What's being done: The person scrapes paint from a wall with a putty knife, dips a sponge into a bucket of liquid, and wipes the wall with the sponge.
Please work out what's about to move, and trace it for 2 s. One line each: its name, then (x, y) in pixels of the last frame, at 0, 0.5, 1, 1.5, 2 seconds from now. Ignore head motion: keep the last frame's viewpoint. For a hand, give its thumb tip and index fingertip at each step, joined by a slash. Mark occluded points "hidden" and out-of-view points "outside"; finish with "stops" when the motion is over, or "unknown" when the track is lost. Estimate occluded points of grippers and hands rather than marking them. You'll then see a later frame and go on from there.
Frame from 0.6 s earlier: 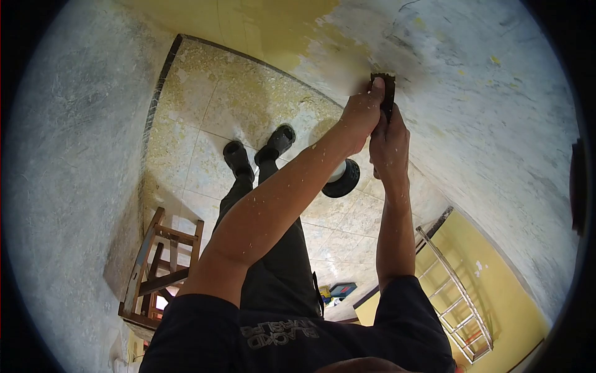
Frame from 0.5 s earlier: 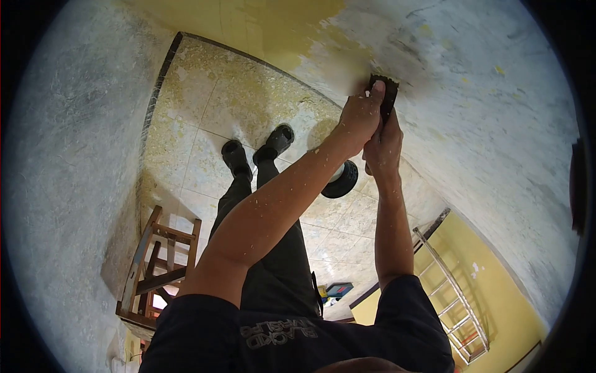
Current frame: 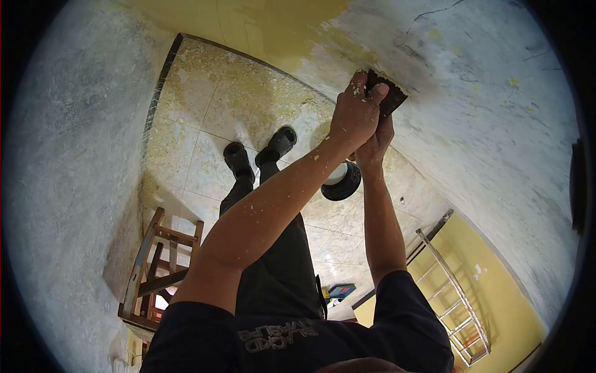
left hand: (387, 86)/(369, 84) (379, 83)/(372, 96) (385, 87)/(380, 82) (382, 95)/(378, 89) (373, 71)/(383, 87)
right hand: (371, 109)/(373, 94) (385, 95)/(373, 92) (389, 93)/(373, 92) (387, 99)/(374, 98) (391, 89)/(383, 87)

